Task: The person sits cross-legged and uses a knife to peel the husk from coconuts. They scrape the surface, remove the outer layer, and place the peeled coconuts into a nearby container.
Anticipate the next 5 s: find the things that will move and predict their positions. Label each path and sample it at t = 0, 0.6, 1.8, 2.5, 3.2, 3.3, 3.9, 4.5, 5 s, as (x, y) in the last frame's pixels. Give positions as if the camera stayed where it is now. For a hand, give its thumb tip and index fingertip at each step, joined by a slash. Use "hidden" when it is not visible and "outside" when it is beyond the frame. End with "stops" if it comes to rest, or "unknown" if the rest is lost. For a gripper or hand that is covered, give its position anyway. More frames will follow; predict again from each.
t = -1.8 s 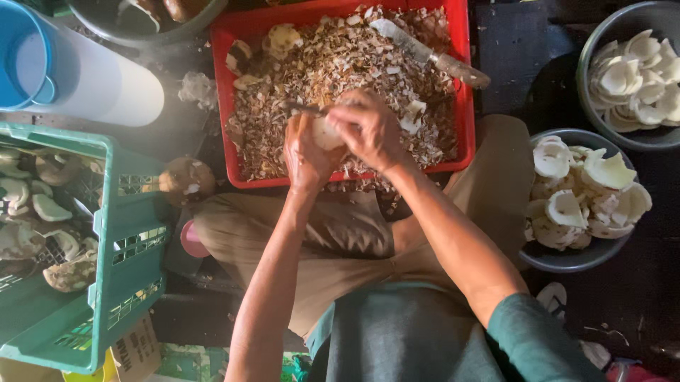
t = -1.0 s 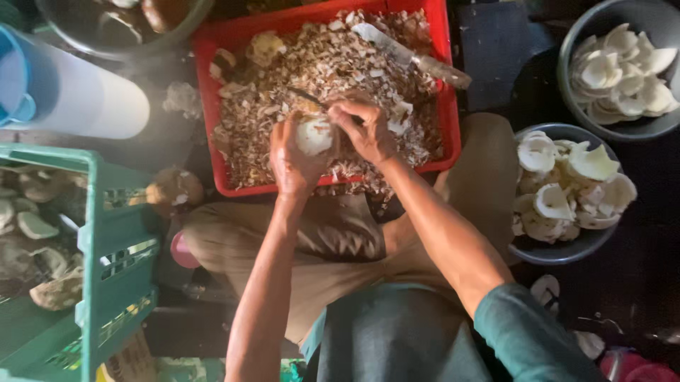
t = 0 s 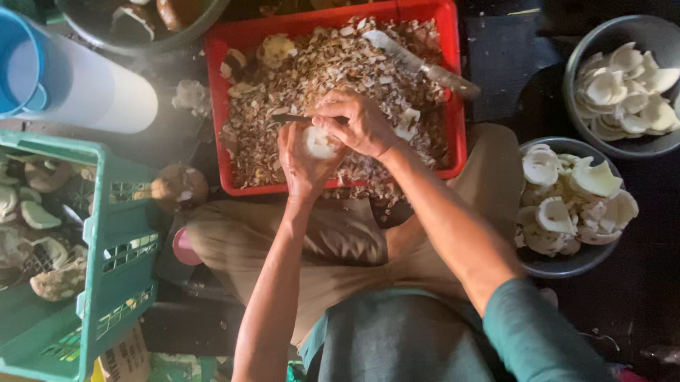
black peeler: (300, 119) (325, 101) (303, 107) (313, 103) (315, 106) (315, 107) (324, 98) (304, 109) (314, 104)
left hand: (344, 146)/(300, 118) (339, 165)/(289, 105) (344, 146)/(303, 114) (341, 151)/(299, 117) (345, 146)/(313, 110) (345, 147)/(310, 114) (335, 149)/(296, 104) (340, 149)/(313, 119) (335, 151)/(310, 118)
right hand: (314, 126)/(310, 120) (339, 118)/(338, 116) (314, 123)/(314, 124) (328, 125)/(326, 121) (324, 124)/(324, 121) (326, 119)/(323, 116) (337, 114)/(333, 114) (312, 122)/(314, 123) (324, 117)/(320, 112)

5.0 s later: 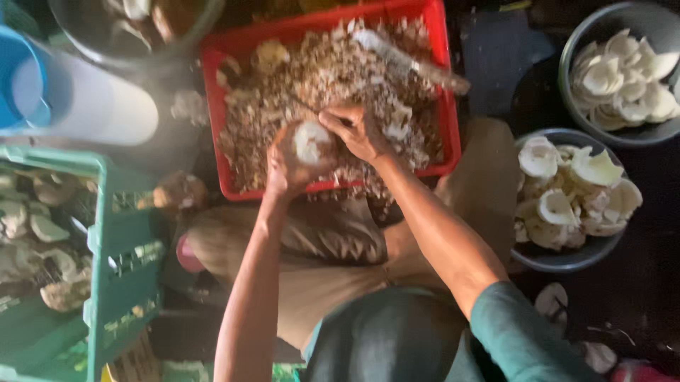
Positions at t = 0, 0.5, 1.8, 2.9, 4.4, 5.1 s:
black peeler: (311, 108) (311, 111) (302, 126) (302, 123) (308, 125) (331, 98)
left hand: (332, 153)/(307, 122) (333, 156)/(313, 127) (340, 138)/(297, 116) (338, 142)/(297, 118) (341, 148)/(307, 114) (340, 162)/(317, 117)
right hand: (321, 120)/(318, 116) (317, 126)/(315, 122) (324, 130)/(321, 126) (323, 135)/(318, 127) (323, 128)/(318, 127) (344, 115)/(336, 112)

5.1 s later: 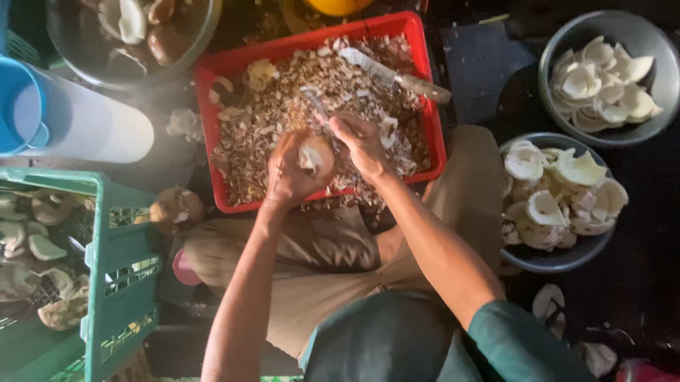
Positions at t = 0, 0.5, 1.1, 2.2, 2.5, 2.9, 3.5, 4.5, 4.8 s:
partly peeled coconut: (313, 157) (310, 153) (308, 150) (298, 145) (298, 136) (296, 151) (308, 149) (310, 142) (308, 139)
black peeler: (321, 111) (321, 127) (321, 123) (276, 138) (271, 120) (279, 137) (318, 128) stops
large wooden-handled knife: (395, 76) (395, 76) (395, 76) (395, 76) (395, 76) (395, 76) (385, 74) (320, 165) (313, 161)
left hand: (332, 171)/(308, 130) (325, 158)/(304, 121) (331, 168)/(296, 126) (326, 149)/(288, 125) (321, 147)/(294, 131) (324, 150)/(284, 127) (334, 157)/(288, 128) stops
right hand: (334, 126)/(326, 124) (337, 139)/(331, 134) (339, 138)/(334, 135) (306, 142)/(301, 134) (302, 141)/(301, 135) (311, 143)/(305, 135) (399, 86)/(404, 66) (346, 166)/(361, 158) (338, 165)/(354, 158)

